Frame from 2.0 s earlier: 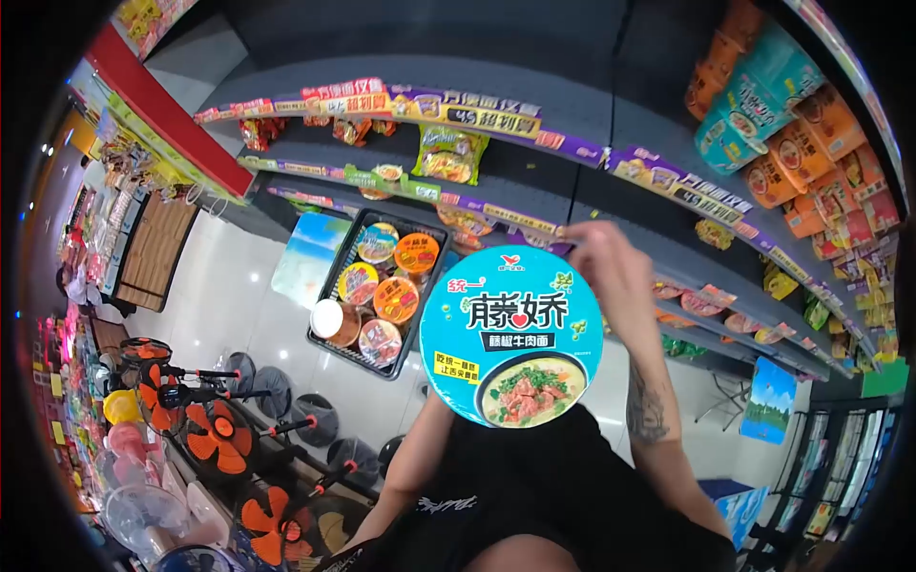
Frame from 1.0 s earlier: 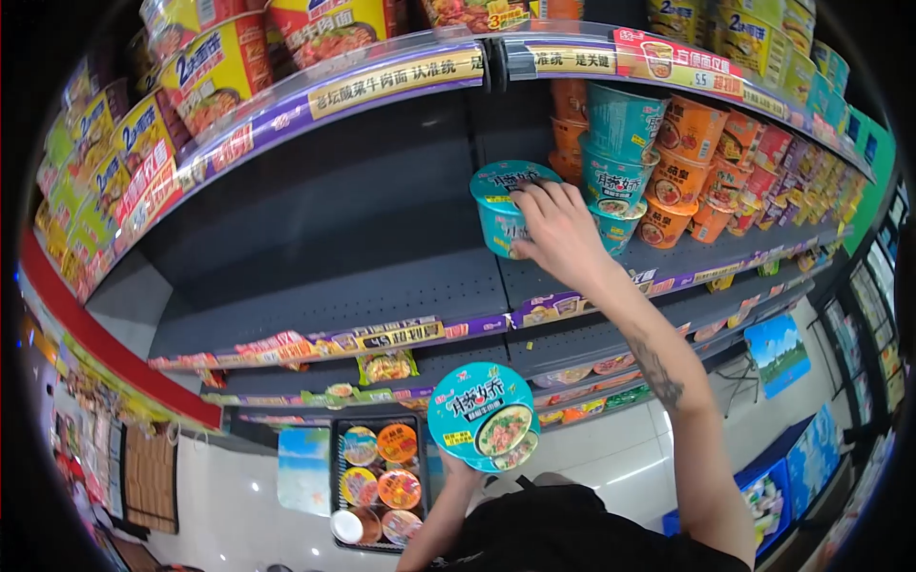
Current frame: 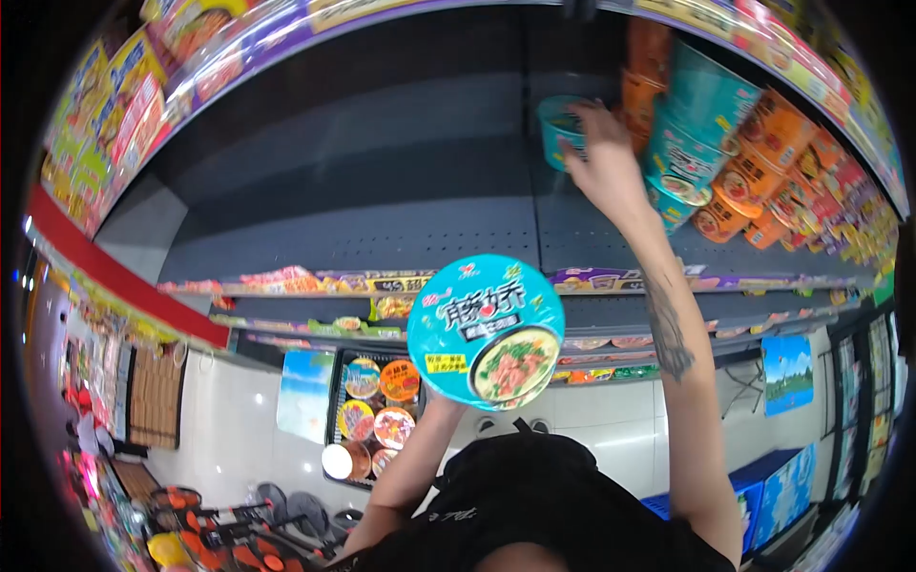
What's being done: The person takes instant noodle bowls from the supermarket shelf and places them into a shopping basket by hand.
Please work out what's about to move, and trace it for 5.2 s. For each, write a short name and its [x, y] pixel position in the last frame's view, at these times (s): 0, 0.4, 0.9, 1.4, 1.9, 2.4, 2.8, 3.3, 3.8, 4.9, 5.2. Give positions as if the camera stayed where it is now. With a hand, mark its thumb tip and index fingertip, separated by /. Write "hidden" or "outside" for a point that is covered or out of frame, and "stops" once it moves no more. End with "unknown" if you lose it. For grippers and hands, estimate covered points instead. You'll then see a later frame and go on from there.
teal instant noodle bowl: hidden [494, 302] [565, 100] stops
teal instant noodle bowl: hidden hidden [485, 344] [477, 350] [510, 272] [606, 120] [588, 55] [568, 51] [578, 42] stops
orange tomato noodle bowl: [345, 460] [345, 460] [345, 460] [345, 460] [345, 460] [345, 460] [345, 460] [345, 460] [345, 460] [324, 462] [321, 475]
right hand: [571, 148]/[575, 116] [515, 372]/[496, 319] [573, 116]/[573, 70] [573, 103]/[573, 62] [570, 323]/[564, 283] [604, 189]/[608, 131] [594, 63]/[601, 26] [562, 39]/[573, 13] [573, 233]/[557, 220] [393, 491]/[396, 487] [372, 477]/[374, 467]

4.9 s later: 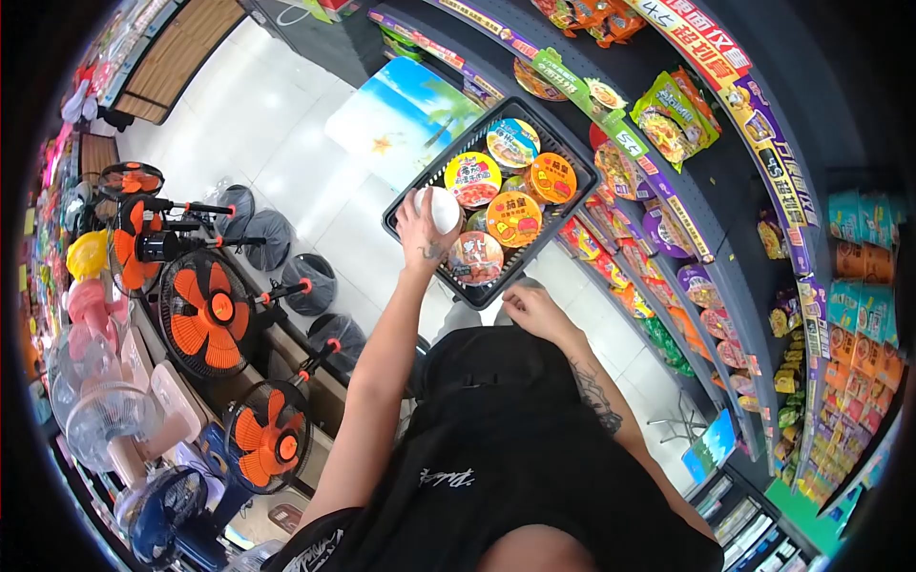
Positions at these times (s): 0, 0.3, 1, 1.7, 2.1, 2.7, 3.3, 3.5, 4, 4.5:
orange tomato noodle bowl: [438, 213] [430, 230] [451, 294] [442, 299] [462, 261] hidden hidden hidden [479, 263] hidden
orange tomato noodle bowl: [514, 219] [514, 219] [514, 219] [512, 216] [526, 233] [475, 283] [452, 291] [460, 283] hidden hidden
orange tomato noodle bowl: [552, 177] [552, 177] [552, 177] [552, 177] [552, 177] [552, 177] [538, 187] [527, 192] [576, 248] [613, 323]
left hand: [458, 223]/[427, 188] [387, 221]/[421, 217] [426, 255]/[452, 261] [424, 270]/[437, 272] [433, 237]/[445, 236] [455, 240]/[471, 240] [445, 258]/[458, 255] [445, 255]/[457, 251] [459, 233]/[470, 229] [557, 258]/[564, 256]
right hand: [509, 304]/[511, 299] [506, 275]/[509, 261] [470, 283]/[466, 273] [531, 213]/[532, 205] [561, 229]/[556, 214] [547, 207]/[544, 209] [542, 195]/[567, 178] [544, 190]/[550, 186] [630, 225]/[614, 206] [688, 315]/[681, 291]

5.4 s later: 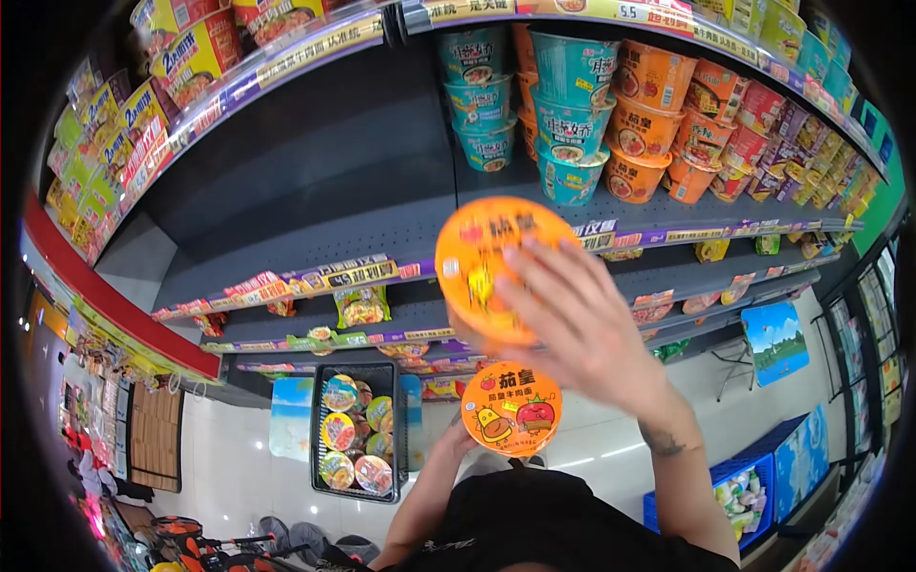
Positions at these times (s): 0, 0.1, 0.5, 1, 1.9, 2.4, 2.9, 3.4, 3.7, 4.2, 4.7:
orange tomato noodle bowl: hidden hidden hidden hidden [495, 368] [478, 371] [483, 331] [499, 254] [510, 112] [484, 79] [494, 92]
orange tomato noodle bowl: [512, 408] [503, 402] [462, 389] [469, 366] [485, 148] [489, 127] [488, 140] stops
orange tomato noodle bowl: [505, 275] [491, 202] [487, 171] [495, 189] stops
left hand: [496, 393]/[513, 383] [485, 389]/[504, 380] [442, 375]/[466, 369] [441, 333]/[468, 330] [460, 321]/[478, 326] [441, 331]/[462, 333] [420, 296]/[445, 291] [395, 240]/[442, 229] [427, 263]/[468, 252] [459, 316]/[499, 319] [514, 409]/[528, 406]
right hand: [515, 350]/[507, 282] [500, 263]/[490, 193] [486, 196]/[476, 153] [487, 208]/[482, 162] [495, 181]/[474, 123] [495, 141]/[478, 99] [495, 227]/[479, 161] [512, 301]/[482, 251] [512, 146]/[492, 80] [477, 72]/[470, 28] [419, 389]/[397, 383]

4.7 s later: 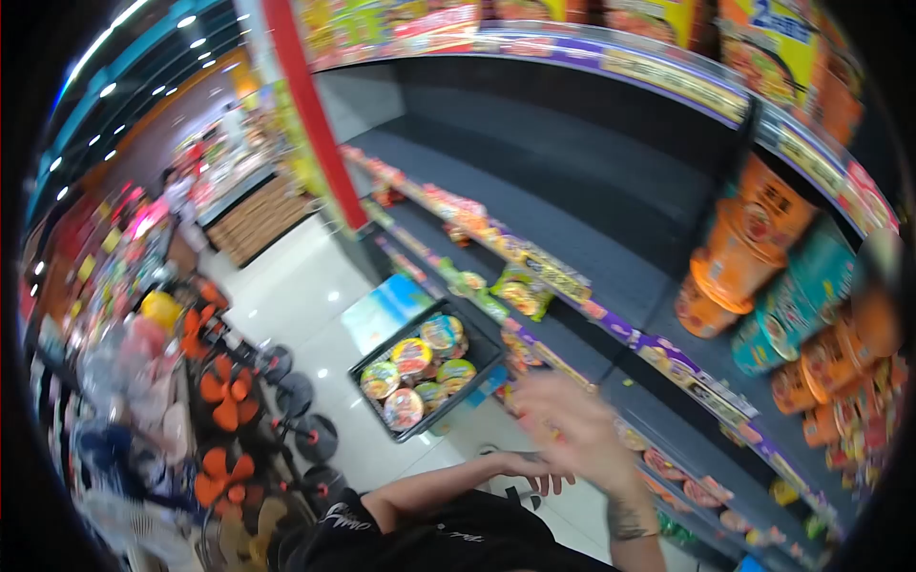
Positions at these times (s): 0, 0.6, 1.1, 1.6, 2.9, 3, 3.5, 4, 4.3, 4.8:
orange-and-white radish noodle bowl: [404, 409] [404, 409] [404, 409] [404, 409] [365, 425] [358, 427] [337, 429] [351, 414] [350, 410] [348, 402]
yellow-lidded noodle bowl: [411, 356] [411, 356] [411, 356] [411, 356] [411, 356] [411, 356] [414, 359] [358, 363] [327, 383] [312, 392]
left hand: [561, 476]/[569, 482] [454, 445]/[465, 445] [389, 422]/[400, 421] [356, 410]/[360, 409] [362, 379]/[373, 393] [355, 384]/[365, 397] [334, 393]/[348, 402] [355, 372]/[368, 386] [344, 368]/[362, 381] [334, 390]/[342, 374]
right hand: [540, 419]/[532, 403] [233, 560]/[227, 552] [223, 525]/[221, 515] [316, 436]/[310, 447] [366, 378]/[371, 386] [384, 366]/[390, 378] [422, 366]/[423, 372] [375, 363]/[380, 367] [335, 375]/[350, 377] [439, 336]/[441, 347]

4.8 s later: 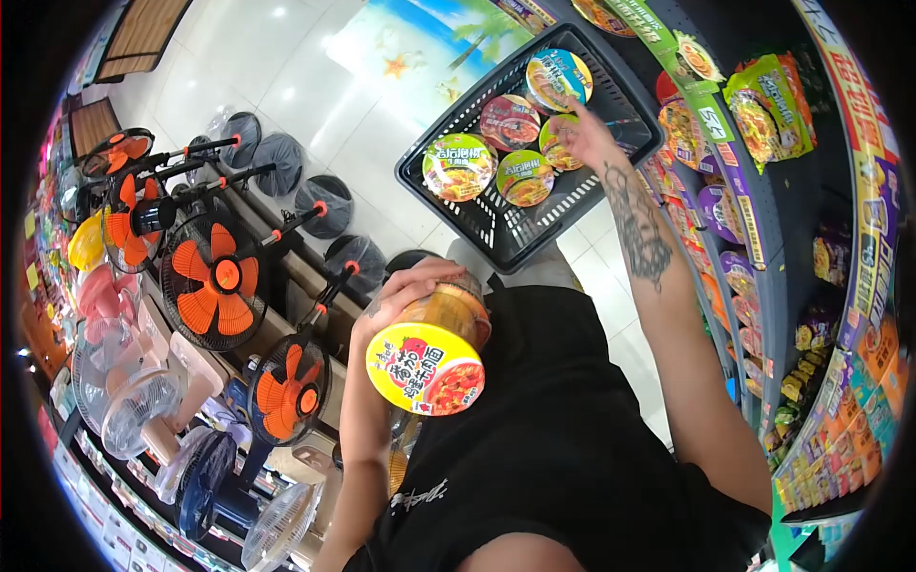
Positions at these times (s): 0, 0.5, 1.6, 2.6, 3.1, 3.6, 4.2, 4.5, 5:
orange-and-white radish noodle bowl: [472, 307] [476, 294] hidden hidden hidden hidden hidden [648, 253] [608, 264]
yellow-lidded noodle bowl: [428, 360] [424, 346] hidden [671, 351] [625, 309] [685, 243] [723, 306] hidden hidden
blue-and-white lidded teal noodle bowl: [558, 80] [573, 128] [604, 365] hidden hidden hidden hidden hidden hidden
left hand: [452, 312]/[458, 274] [440, 287]/[463, 273] [588, 244]/[595, 236] [737, 322]/[737, 339] [678, 270]/[693, 292] [694, 215]/[708, 218] [727, 214]/[730, 221] [726, 245]/[712, 258] [665, 253]/[664, 252]
right hand: [569, 98]/[561, 109] [606, 156]/[602, 148] [681, 489]/[737, 457] unknown

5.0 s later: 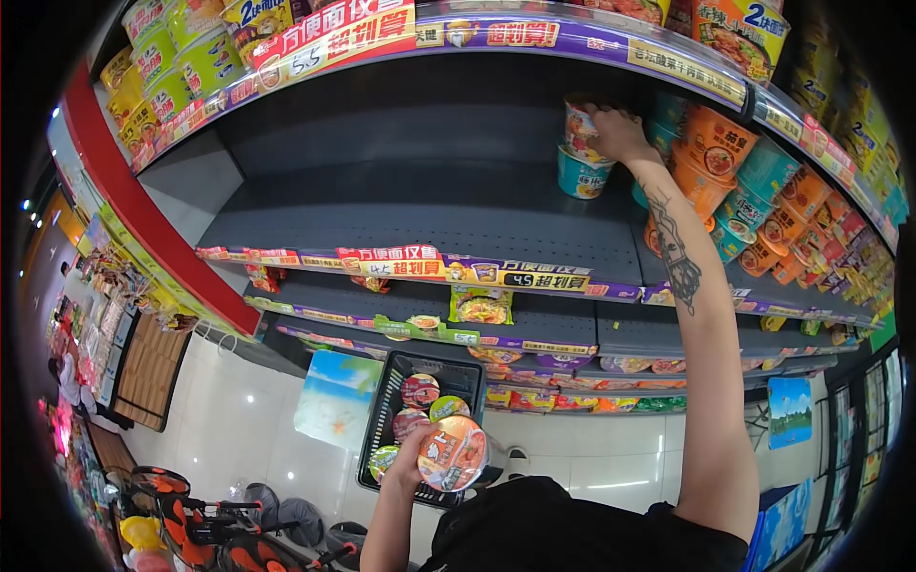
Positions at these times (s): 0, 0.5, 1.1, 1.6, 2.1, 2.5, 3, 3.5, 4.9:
orange-and-white radish noodle bowl: [452, 453] [432, 433] [455, 384] [587, 92] [591, 79] hidden hidden hidden hidden
green-lidded noodle bowl: [385, 463] [385, 463] [385, 463] [385, 463] [385, 463] [385, 463] [387, 465] [400, 458] [409, 487]
left hand: [434, 424]/[447, 424] [403, 410]/[427, 407] [411, 340]/[450, 353] [444, 421]/[477, 430] [441, 478]/[463, 477] [410, 485]/[418, 481] [381, 476]/[373, 474] [396, 463]/[382, 460] [389, 507]/[398, 498]
right hand: [592, 142]/[588, 104] [565, 158]/[569, 114] [497, 437]/[460, 394] [597, 102]/[610, 68] [591, 85]/[597, 51] [592, 111]/[581, 79] [468, 473]/[464, 473] [482, 464]/[478, 466] [453, 435]/[440, 420]

